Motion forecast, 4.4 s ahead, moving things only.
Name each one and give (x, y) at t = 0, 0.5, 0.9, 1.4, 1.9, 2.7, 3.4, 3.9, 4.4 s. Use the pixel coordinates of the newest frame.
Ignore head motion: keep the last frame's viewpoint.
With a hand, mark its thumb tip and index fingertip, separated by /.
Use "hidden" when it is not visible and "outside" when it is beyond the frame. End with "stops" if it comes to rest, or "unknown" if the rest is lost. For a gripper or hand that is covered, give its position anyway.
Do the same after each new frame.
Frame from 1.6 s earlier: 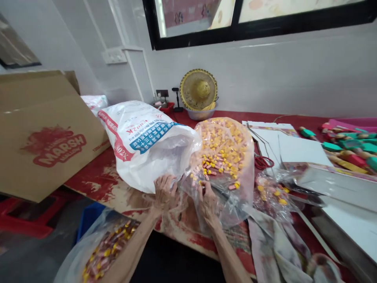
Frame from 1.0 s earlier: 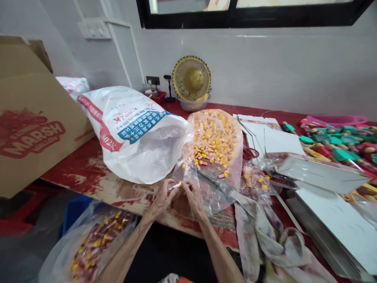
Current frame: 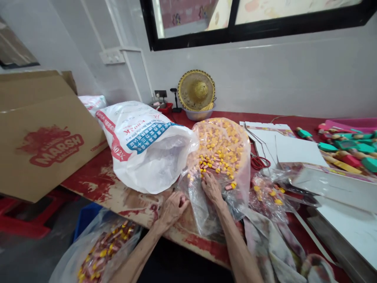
pink and yellow toy lipstick: hidden (194, 190) (198, 188) (195, 191) (194, 191) (183, 203) (183, 207) (186, 206) (182, 209)
left hand: (185, 198)/(182, 202) (183, 204)/(184, 199) (183, 201)/(183, 199) (182, 201)/(183, 207) (166, 189)/(169, 183) (184, 189)/(184, 189) (188, 193)/(188, 194) (187, 194)/(188, 194) (179, 198)/(180, 198)
right hand: (204, 180)/(200, 174) (192, 191)/(191, 193) (196, 190)/(194, 191) (193, 191)/(194, 195) (192, 192)/(193, 196) (196, 187)/(194, 195) (211, 183)/(206, 176) (207, 175)/(204, 173) (192, 192)/(189, 185)

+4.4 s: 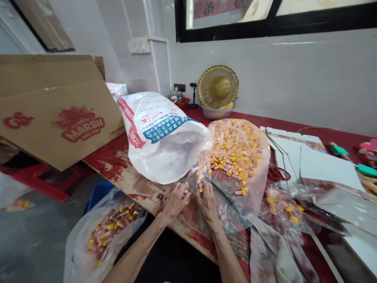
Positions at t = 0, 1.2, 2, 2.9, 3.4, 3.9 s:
left hand: (185, 191)/(186, 192) (131, 197)/(130, 197) (172, 169)/(173, 165) (195, 192)/(194, 192) (198, 192)/(198, 191) (194, 196)/(195, 192)
right hand: (199, 189)/(197, 181) (195, 193)/(194, 194) (197, 193)/(192, 190) (200, 189)/(199, 187) (240, 197)/(234, 186) (233, 190)/(231, 188)

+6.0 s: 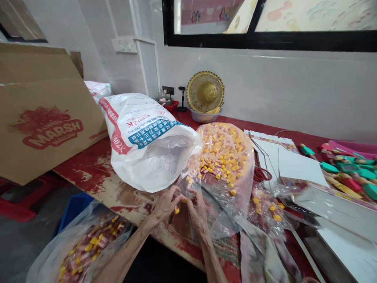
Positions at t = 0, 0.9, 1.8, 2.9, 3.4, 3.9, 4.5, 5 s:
pink and yellow toy lipstick: (176, 210) (183, 217) hidden hidden hidden hidden hidden hidden
pink and yellow toy lipstick: hidden hidden (212, 189) (199, 196) (198, 200) stops
left hand: (181, 195)/(181, 193) (186, 199)/(186, 198) (185, 201)/(186, 202) (183, 200)/(185, 200) (182, 204)/(184, 205) (180, 199)/(181, 201) (181, 204)/(184, 204) (178, 199)/(179, 196)
right hand: (190, 196)/(188, 191) (218, 179)/(215, 176) (212, 189)/(209, 186) (198, 198)/(194, 192) (198, 200)/(193, 193) (195, 203)/(190, 195) (192, 201)/(188, 195) (193, 200)/(189, 196)

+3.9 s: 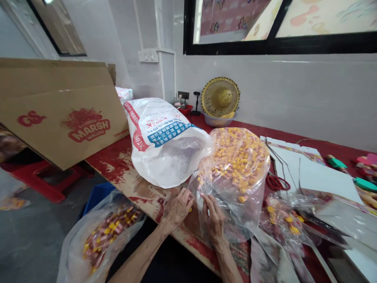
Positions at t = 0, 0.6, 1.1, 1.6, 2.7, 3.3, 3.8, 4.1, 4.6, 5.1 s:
left hand: (190, 198)/(191, 199) (191, 202)/(193, 202) (189, 196)/(190, 194) (193, 199)/(195, 199) (190, 202)/(193, 194) (158, 204)/(161, 194) (185, 198)/(188, 200) (189, 200)/(193, 202) (147, 208)/(151, 209) (170, 176)/(171, 173)

